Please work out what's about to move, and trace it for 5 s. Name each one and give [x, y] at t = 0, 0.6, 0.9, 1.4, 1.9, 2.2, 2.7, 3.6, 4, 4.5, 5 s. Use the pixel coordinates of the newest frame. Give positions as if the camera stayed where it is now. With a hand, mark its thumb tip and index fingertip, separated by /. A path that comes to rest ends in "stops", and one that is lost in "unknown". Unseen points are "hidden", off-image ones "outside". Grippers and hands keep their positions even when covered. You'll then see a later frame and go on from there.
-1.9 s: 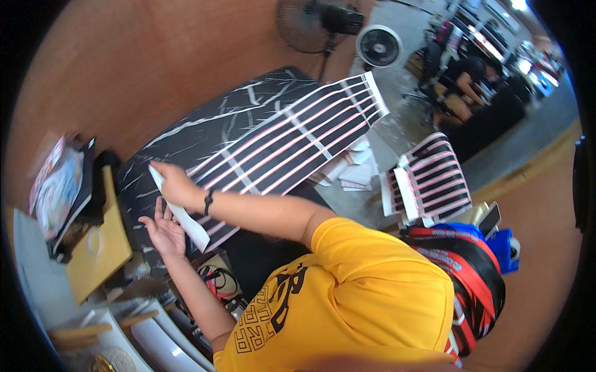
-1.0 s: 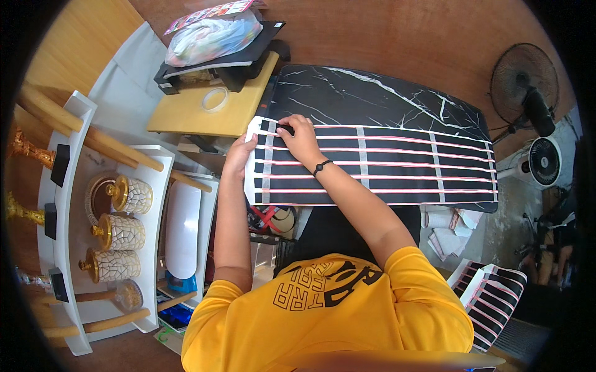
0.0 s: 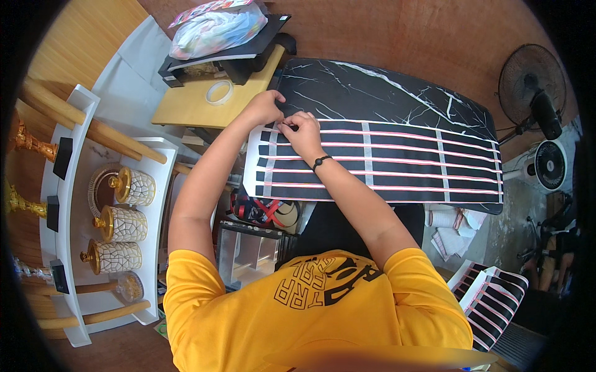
pink printed paper sheet with black lanyard straps: [372, 161] [372, 161] [372, 161] [372, 161] [374, 163] [402, 160] [395, 160] [398, 158] [396, 156] [396, 156] [401, 158]
strip of masking tape: [270, 163] [271, 159] [270, 156] [270, 162] [271, 163] [267, 167] [261, 172] [261, 172] [259, 170] stops
left hand: [280, 121]/[280, 103] [269, 106]/[257, 100] [261, 111]/[257, 104] [282, 132]/[272, 127] [282, 131]/[272, 138] [277, 128]/[279, 130] [267, 134]/[263, 140] [277, 128]/[266, 126] [275, 139]/[262, 135] [273, 143]/[264, 138] [248, 138]/[242, 140]
right hand: [280, 126]/[285, 125] [284, 123]/[287, 120] [289, 119]/[292, 116] [289, 124]/[289, 118] [290, 124]/[291, 118] [280, 122]/[282, 118] [276, 116]/[281, 112] [264, 136]/[268, 132] stops

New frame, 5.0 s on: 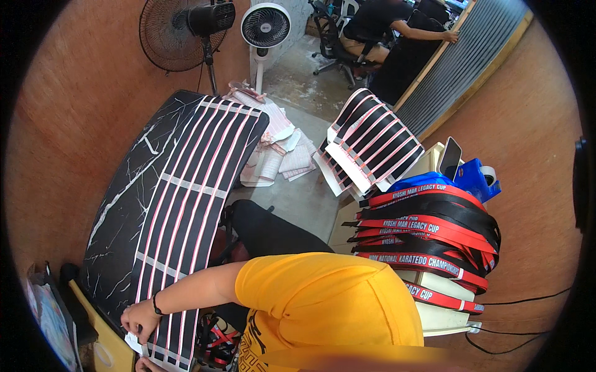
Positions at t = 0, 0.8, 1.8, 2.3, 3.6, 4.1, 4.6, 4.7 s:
pink printed paper sheet with black lanyard straps: [184, 216] [172, 260] [166, 268] [164, 273] [173, 249] [176, 247] stops
strip of masking tape: [168, 355] [162, 356] [167, 371] outside [209, 352] hidden hidden hidden
left hand: [141, 355]/[143, 359] outside outside outside [228, 364]/[228, 362] [129, 312]/[120, 309] [133, 249]/[133, 249] [133, 249]/[133, 249]
right hand: [143, 341]/[140, 335] [149, 336]/[150, 332] [162, 340]/[162, 337] [173, 351]/[171, 346] [139, 251]/[134, 244] stops

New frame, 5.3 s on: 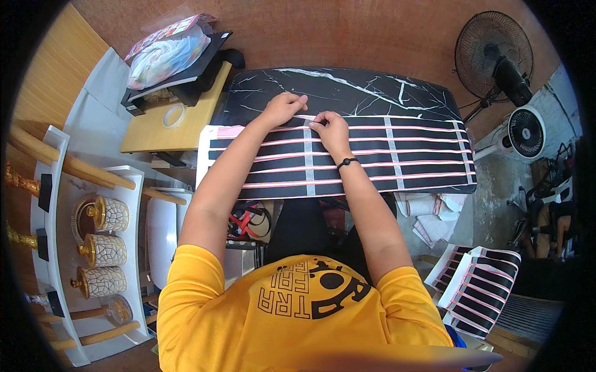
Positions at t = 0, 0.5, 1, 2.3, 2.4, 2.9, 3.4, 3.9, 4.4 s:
pink printed paper sheet with black lanyard straps: [335, 156] [334, 157] [335, 158] [334, 157] [334, 157] [334, 157] [321, 143] stops
strip of masking tape: [308, 158] [309, 161] [309, 160] [308, 162] [308, 162] [305, 155] [269, 160] [267, 168] [264, 179]
black and red lanyard strap: [350, 122] [345, 122] [339, 120] [319, 105] stops
left hand: [307, 108]/[302, 109] [308, 136]/[303, 122] [319, 152]/[314, 134] [302, 132]/[301, 129] [304, 137]/[303, 134] [282, 149]/[279, 146] [248, 176]/[246, 173] [251, 191]/[249, 188] [247, 199]/[244, 195]
right hand: [312, 126]/[317, 122] [314, 124]/[315, 119] [315, 122]/[314, 114] [315, 133]/[316, 126] [315, 129]/[316, 125] [312, 139]/[314, 135] [279, 127]/[281, 126] [281, 140]/[284, 138] [283, 157]/[288, 150]

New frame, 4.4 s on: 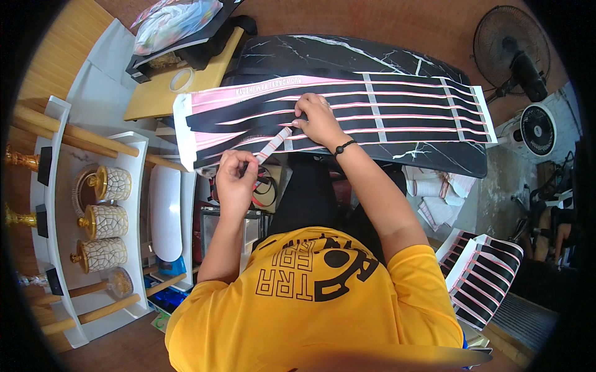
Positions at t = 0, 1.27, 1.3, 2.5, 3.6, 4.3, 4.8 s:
pink printed paper sheet with black lanyard straps: [335, 112] [332, 113] [331, 112] [328, 108] [344, 110] [376, 108] [374, 106]
strip of masking tape: [275, 143] [273, 171] [270, 170] [283, 148] hidden hidden hidden
left hand: [256, 163]/[253, 159] [257, 205]/[254, 205] [252, 202]/[251, 203] [229, 192]/[225, 192] [346, 93]/[339, 74] [341, 69]/[339, 69] [343, 67]/[341, 71]
right hand: [295, 122]/[301, 115] [292, 126]/[293, 120] [290, 124]/[292, 120] [293, 126]/[294, 120] [358, 82]/[365, 74] [341, 68]/[346, 69] [349, 73]/[350, 71]

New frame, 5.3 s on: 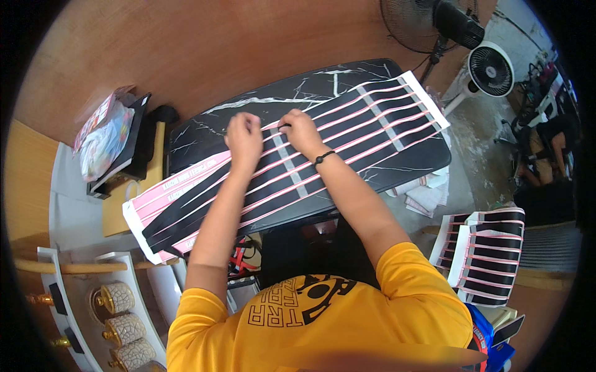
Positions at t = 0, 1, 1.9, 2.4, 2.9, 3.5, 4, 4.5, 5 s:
strip of masking tape: [289, 164] [288, 164] [291, 166] [291, 166] [291, 167] [288, 169] [281, 191] [287, 216] [298, 241]
left hand: [260, 122]/[256, 121] [280, 139]/[273, 138] [280, 138]/[271, 137] [277, 133]/[274, 131] [268, 158]/[265, 155] [260, 176]/[259, 170] [261, 210]/[261, 202] [273, 235]/[275, 230] [296, 270]/[298, 264]
right hand: [282, 129]/[281, 125] [284, 127]/[283, 122] [287, 135]/[282, 129] [284, 134]/[282, 129] [283, 141]/[282, 136] [287, 141]/[289, 135] [295, 143]/[296, 140] [301, 154]/[303, 150] [305, 173]/[306, 163]

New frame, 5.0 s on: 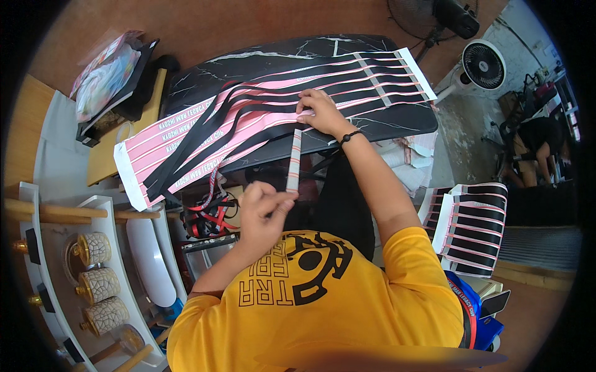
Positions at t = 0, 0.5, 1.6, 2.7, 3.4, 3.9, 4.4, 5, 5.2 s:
pink printed paper sheet with black lanyard straps: [275, 112] [289, 112] [276, 112] [276, 118] [281, 126] [285, 125] [287, 125] [291, 119] [293, 117]
strip of masking tape: [294, 161] [310, 170] [300, 149] hidden hidden hidden hidden hidden hidden
black and red lanyard strap: [270, 78] [270, 78] [270, 78] [270, 78] [308, 80] [288, 76] [288, 76] [290, 69] [288, 62]
left hand: [286, 202]/[289, 195] [320, 231]/[320, 203] [303, 219]/[307, 202] [284, 134]/[279, 114] [345, 72]/[339, 72] [346, 72]/[340, 72] [339, 72]/[338, 70] [337, 57]/[338, 56] [333, 47]/[336, 42]
right hand: [299, 122]/[301, 112] [295, 120]/[295, 113] [296, 121]/[297, 111] [345, 79]/[352, 74] [343, 80]/[351, 76] [349, 79]/[353, 76] [348, 86]/[356, 63] stops

